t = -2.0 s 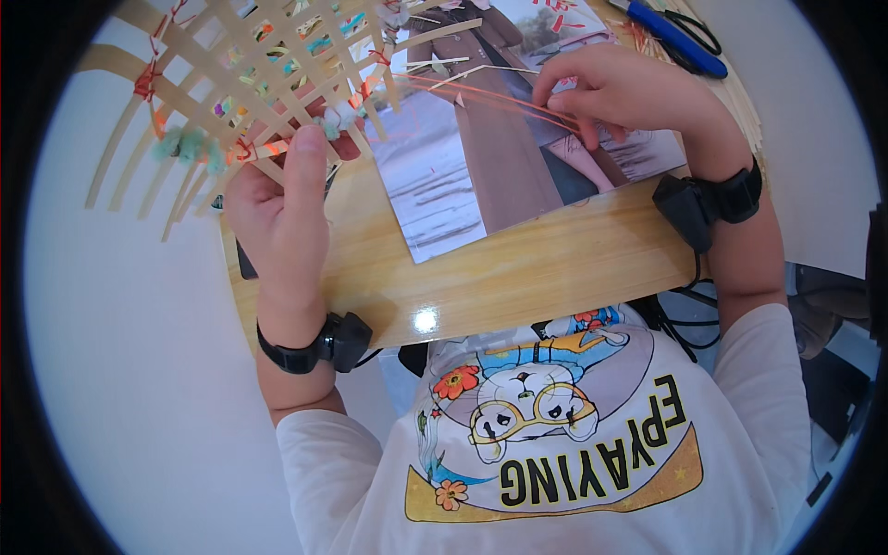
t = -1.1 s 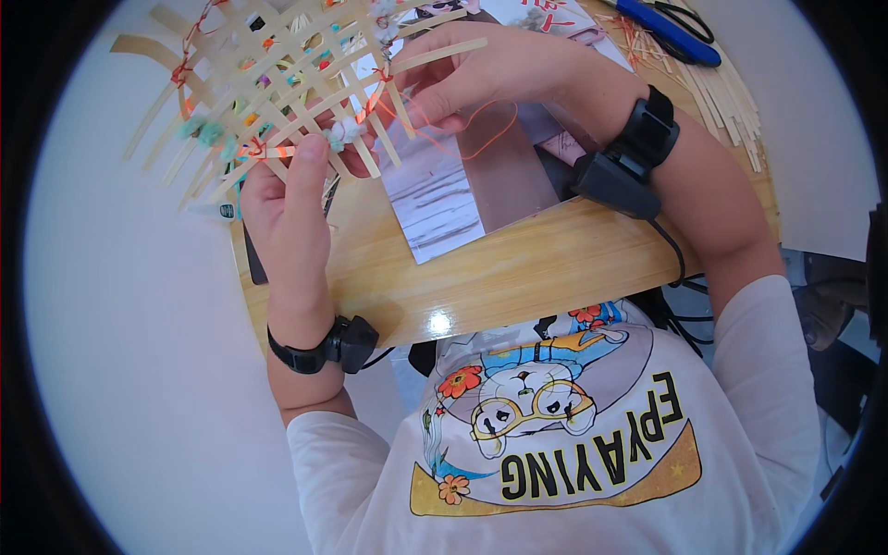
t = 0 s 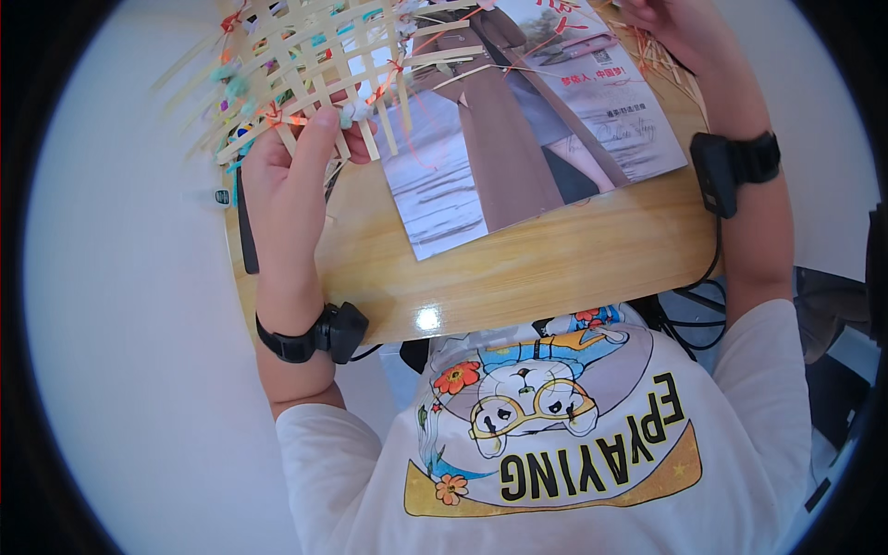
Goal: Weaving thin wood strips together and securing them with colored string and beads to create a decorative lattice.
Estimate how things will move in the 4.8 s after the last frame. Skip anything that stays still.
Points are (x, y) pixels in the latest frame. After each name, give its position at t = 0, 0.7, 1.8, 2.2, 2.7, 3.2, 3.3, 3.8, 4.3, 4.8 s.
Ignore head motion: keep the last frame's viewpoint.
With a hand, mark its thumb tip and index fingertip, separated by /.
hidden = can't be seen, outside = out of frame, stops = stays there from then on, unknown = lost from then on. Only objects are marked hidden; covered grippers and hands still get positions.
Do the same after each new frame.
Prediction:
woven wood strip lattice: (312, 42) (290, 44) (298, 32) (312, 35) (312, 38) (325, 32) (318, 36) (349, 33) (416, 97) (404, 92)
orange string: (506, 65) (466, 80) (416, 112) (432, 83) (446, 76) (470, 80) (479, 69) (487, 92) (556, 67) (535, 78)
left hand: (325, 106)/(344, 100) (321, 114)/(331, 94) (299, 104)/(339, 88) (294, 109)/(350, 92) (287, 106)/(341, 92) (297, 106)/(354, 89) (291, 108)/(349, 88) (319, 102)/(375, 94) (370, 151)/(356, 174) (422, 145)/(414, 130)
right hand: outside (540, 100)/(515, 63) (456, 146)/(447, 138) (467, 120)/(453, 123) (497, 91)/(496, 70) (514, 40)/(501, 42) (540, 25)/(531, 27) (505, 69)/(479, 61) (462, 129)/(449, 138) (454, 151)/(445, 160)

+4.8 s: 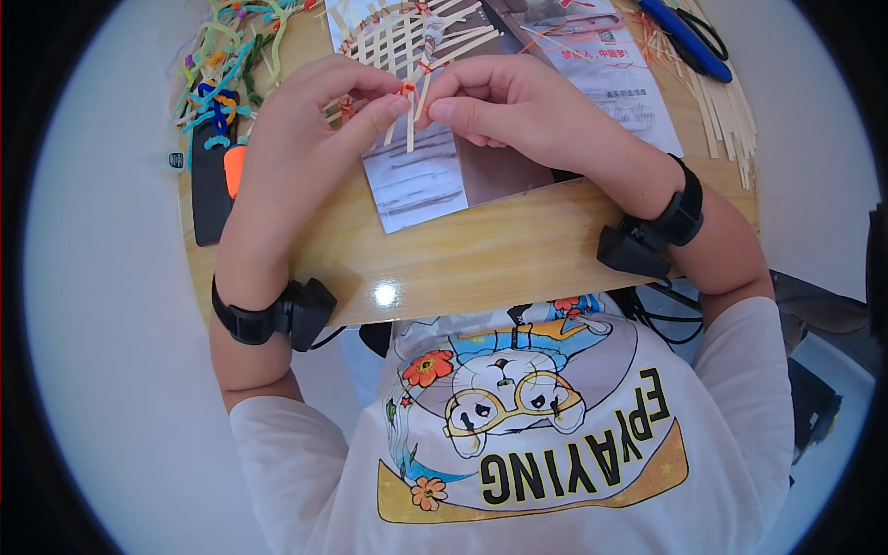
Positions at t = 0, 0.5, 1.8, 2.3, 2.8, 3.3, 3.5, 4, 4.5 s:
woven wood strip lattice: (386, 47) (389, 46) (384, 56) (396, 70) (408, 78) (418, 73) (420, 84) (425, 80) (424, 72)
orange string: (534, 44) (514, 58) (461, 90) (507, 99) (515, 78) (471, 71) (450, 84) (513, 25) (581, 21)
left hand: (400, 106)/(392, 90) (386, 102)/(379, 94) (391, 104)/(391, 91) (405, 121)/(404, 108) (426, 139)/(417, 126) (431, 140)/(420, 129) (444, 139)/(434, 128) (448, 138)/(439, 132) (445, 139)/(441, 121)
right hand: (435, 115)/(423, 125) (469, 136)/(463, 129) (504, 144)/(495, 132) (535, 77)/(548, 86) (497, 33)/(499, 33) (469, 16)/(470, 14) (452, 30)/(451, 28) outside unknown

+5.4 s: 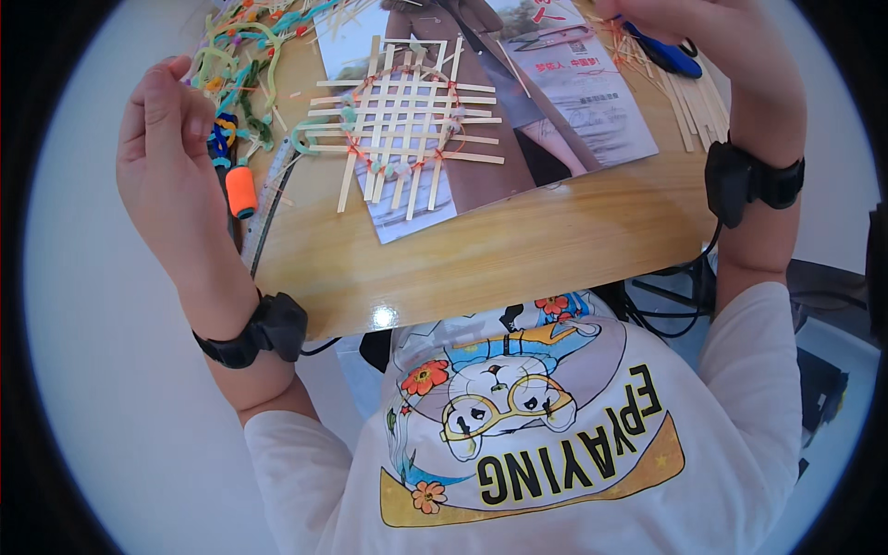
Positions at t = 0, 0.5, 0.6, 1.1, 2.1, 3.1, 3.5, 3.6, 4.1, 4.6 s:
woven wood strip lattice: (402, 118) (402, 118) (402, 118) (402, 118) (402, 118) (402, 118) (402, 118) (402, 118) (407, 100) (407, 101)
orange string: (264, 104) (196, 26) (196, 27) (445, 23) (429, 102) (438, 93) (447, 81) (448, 83) (432, 101) (433, 99)
left hand: (157, 77)/(194, 61) (127, 84)/(154, 71) (128, 85)/(154, 73) (255, 62)/(254, 46) (395, 121)/(398, 110) (427, 122)/(417, 114) (429, 162)/(426, 133) (431, 161)/(429, 133) (405, 155)/(407, 142) (404, 157)/(407, 140)
right hand: outside/(590, 6) (727, 49)/(705, 67) (732, 53)/(709, 68) outside (435, 97)/(427, 110) (444, 99)/(434, 99) (456, 96)/(450, 93) (459, 98)/(455, 93) (441, 107)/(439, 101) (443, 108)/(443, 101)

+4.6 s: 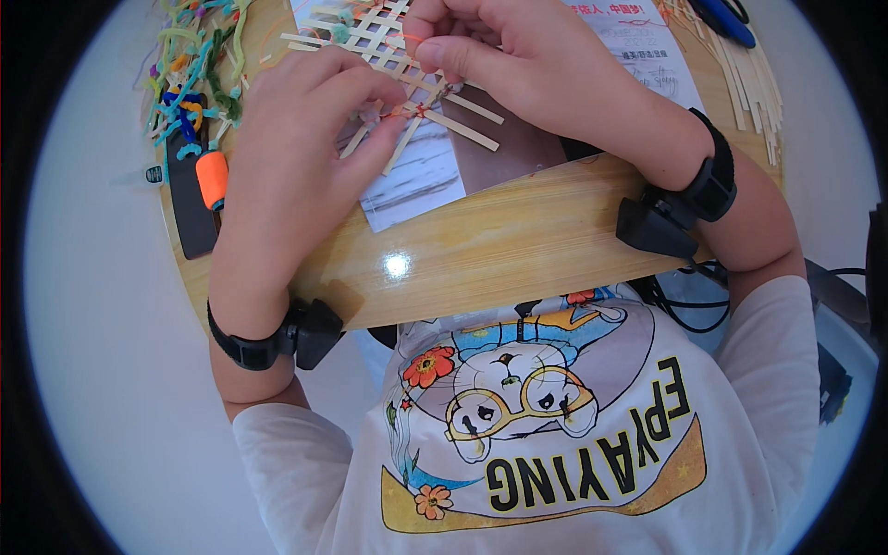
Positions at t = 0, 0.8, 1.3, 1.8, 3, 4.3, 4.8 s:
woven wood strip lattice: (391, 50) (382, 52) (383, 50) (382, 51) outside outside outside
orange string: (412, 44) (399, 71) (403, 80) (402, 85) (392, 7) (373, 235) (327, 63)
left hand: (383, 121)/(384, 99) (365, 124)/(379, 104) (370, 127)/(379, 107) (370, 126)/(380, 105) (342, 48)/(369, 39) outside (190, 229)/(203, 237)
right hand: (427, 54)/(427, 46) (427, 83)/(423, 68) (425, 92)/(416, 80) (430, 94)/(423, 88) (432, 3)/outside outside (445, 26)/(435, 7)

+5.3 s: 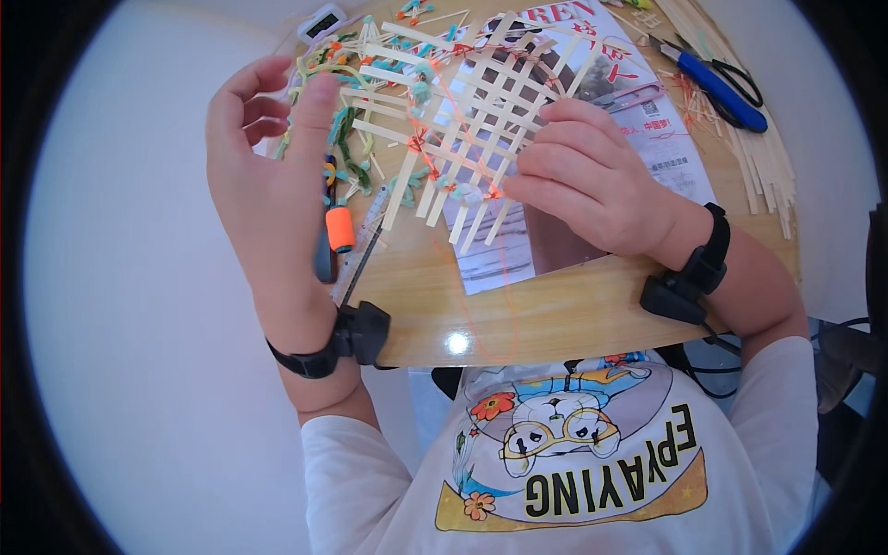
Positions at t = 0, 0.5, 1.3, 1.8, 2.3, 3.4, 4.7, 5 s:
woven wood strip lattice: (491, 122) (484, 132) (486, 126) (485, 130) (485, 129) (481, 138) (479, 139) (477, 146)
left hand: (334, 76)/(311, 72) (397, 118)/(394, 116) (363, 94)/(362, 95) (367, 98)/(362, 78) (351, 93)/(344, 70) (346, 78)/(371, 87) (320, 95)/(324, 101) (354, 86)/(354, 92)
right hand: (542, 199)/(529, 184) (535, 207)/(526, 197) (534, 198)/(525, 189) (531, 201)/(522, 192) (529, 200)/(520, 191) (523, 210)/(522, 198) (531, 209)/(516, 200) (529, 209)/(515, 201)

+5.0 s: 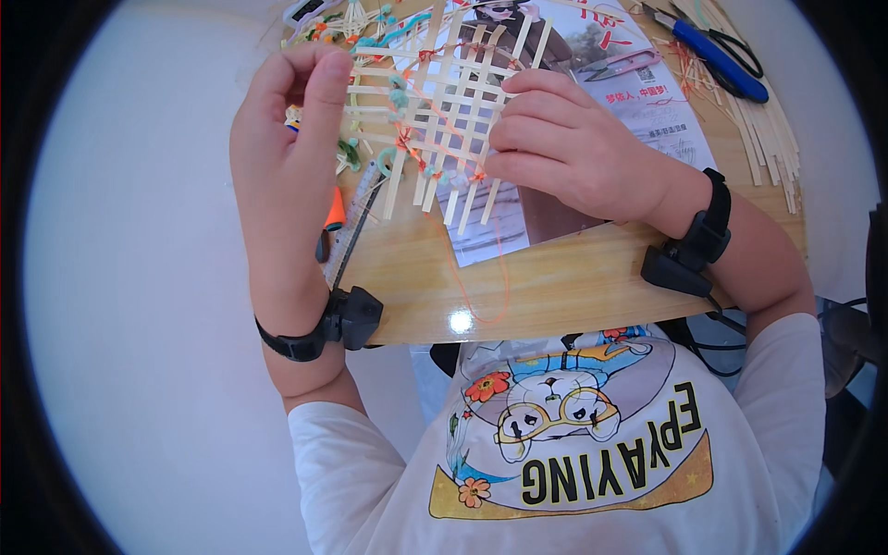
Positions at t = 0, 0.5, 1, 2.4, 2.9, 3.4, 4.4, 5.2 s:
woven wood strip lattice: (465, 111) (462, 105) (472, 66) (493, 58) (481, 79) (472, 99) (479, 116) (489, 124)
orange string: (483, 289) (483, 289) (483, 289) (510, 236) (521, 241) (492, 296) (479, 287) (485, 282)
left hand: (334, 55)/(337, 63) (390, 90)/(386, 76) (496, 212)/(490, 149) (512, 199)/(519, 192) (527, 233)/(535, 220) (415, 142)/(406, 125) (475, 164)/(477, 153) (485, 161)/(480, 151)
right hand: (521, 174)/(506, 165) (518, 166)/(505, 157) (510, 131)/(508, 116) (515, 109)/(520, 98) (510, 124)/(514, 114) (506, 139)/(504, 127) (511, 159)/(507, 150) (523, 156)/(523, 148)

